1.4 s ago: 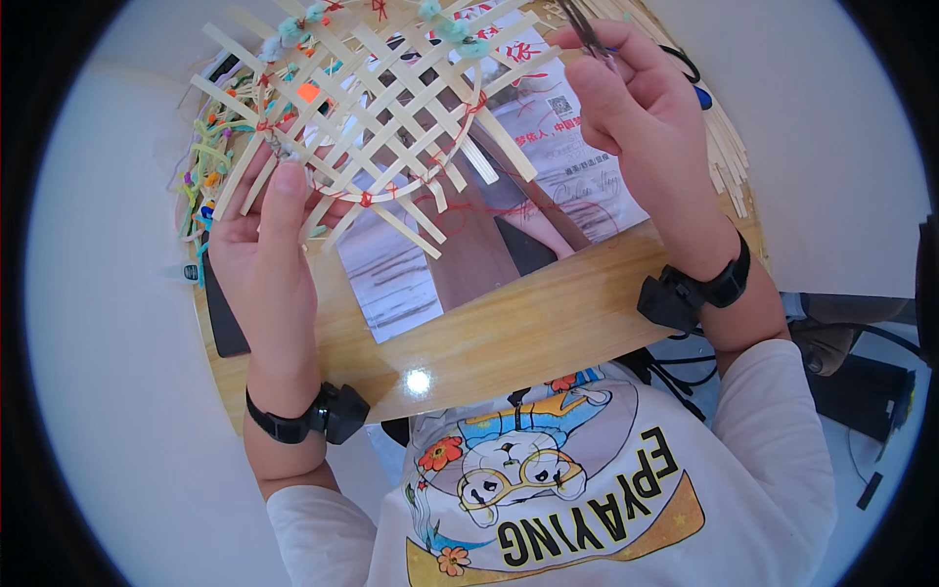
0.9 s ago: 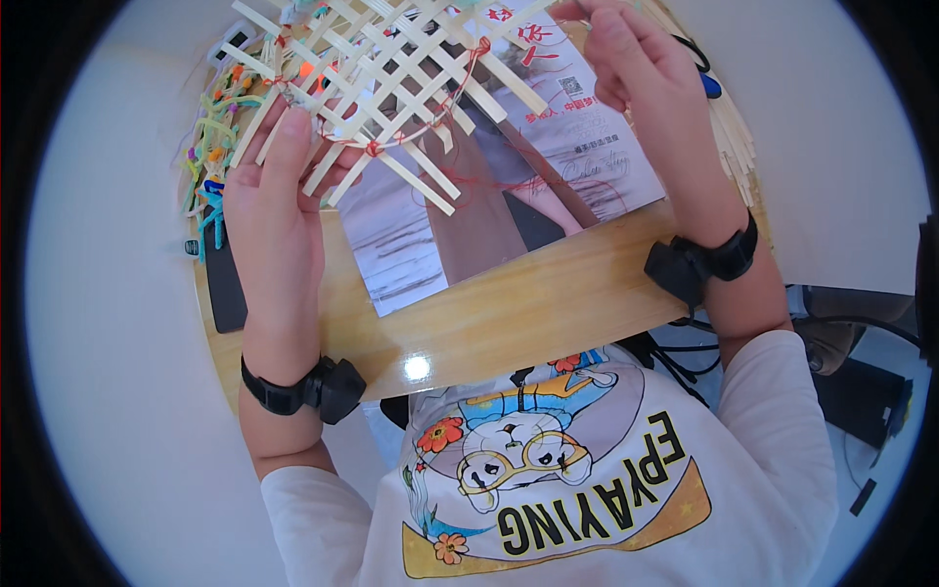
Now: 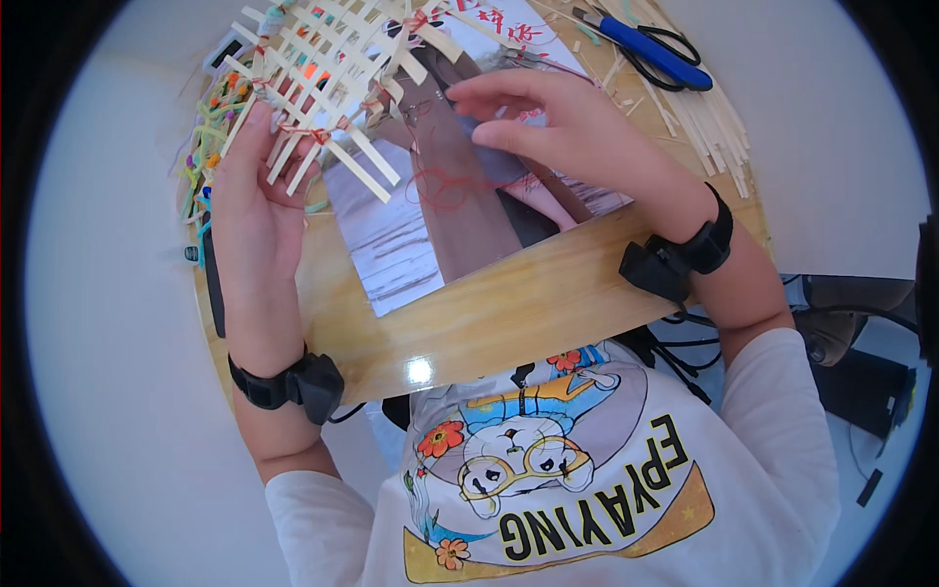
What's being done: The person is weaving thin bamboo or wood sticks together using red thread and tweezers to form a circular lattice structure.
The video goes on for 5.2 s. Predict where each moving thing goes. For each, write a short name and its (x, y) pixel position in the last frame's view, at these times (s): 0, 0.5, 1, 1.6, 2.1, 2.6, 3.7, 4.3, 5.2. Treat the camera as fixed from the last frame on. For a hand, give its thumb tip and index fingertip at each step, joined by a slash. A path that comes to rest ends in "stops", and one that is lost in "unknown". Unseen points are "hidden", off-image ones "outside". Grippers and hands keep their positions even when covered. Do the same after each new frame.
woven bamboo lattice: (335, 62) (308, 70) (273, 88) (300, 78) (302, 77) (313, 69) (323, 73) (409, 93) (427, 131)
red thread: (440, 191) (440, 191) (440, 191) (440, 191) (440, 191) (440, 191) (440, 191) (448, 161) (439, 164)
left hand: (253, 116)/(283, 102) (242, 112)/(262, 101) (227, 115)/(251, 107) (229, 119)/(260, 102) (230, 119)/(256, 102) (239, 117)/(263, 106) (244, 116)/(267, 103) (327, 110)/(361, 117) (426, 170)/(409, 132)
right hand: (480, 137)/(458, 100) (641, 84)/(602, 104) (570, 143)/(552, 126) (552, 162)/(525, 106) (570, 179)/(536, 123) (452, 191)/(421, 130) (581, 184)/(549, 135) (452, 144)/(431, 166) (453, 171)/(442, 185)

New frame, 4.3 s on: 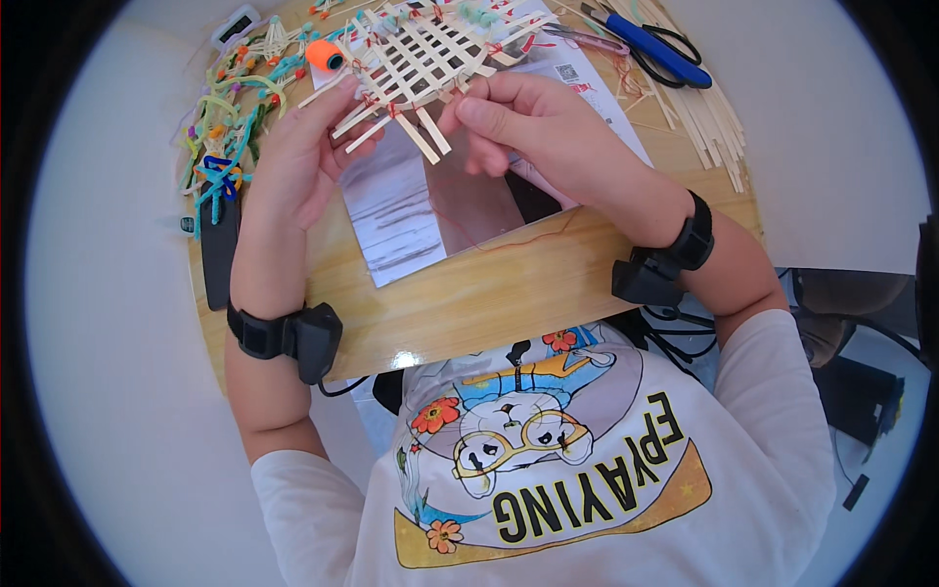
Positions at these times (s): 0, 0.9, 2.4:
woven bamboo lattice: (421, 62) (438, 98) (419, 105)
red thread: (458, 125) (445, 127) (447, 148)
left hand: (337, 75)/(369, 85) (434, 135)/(420, 97) (411, 133)/(393, 112)
right hand: (462, 110)/(438, 132) (461, 136)/(448, 151) (476, 181)/(468, 170)

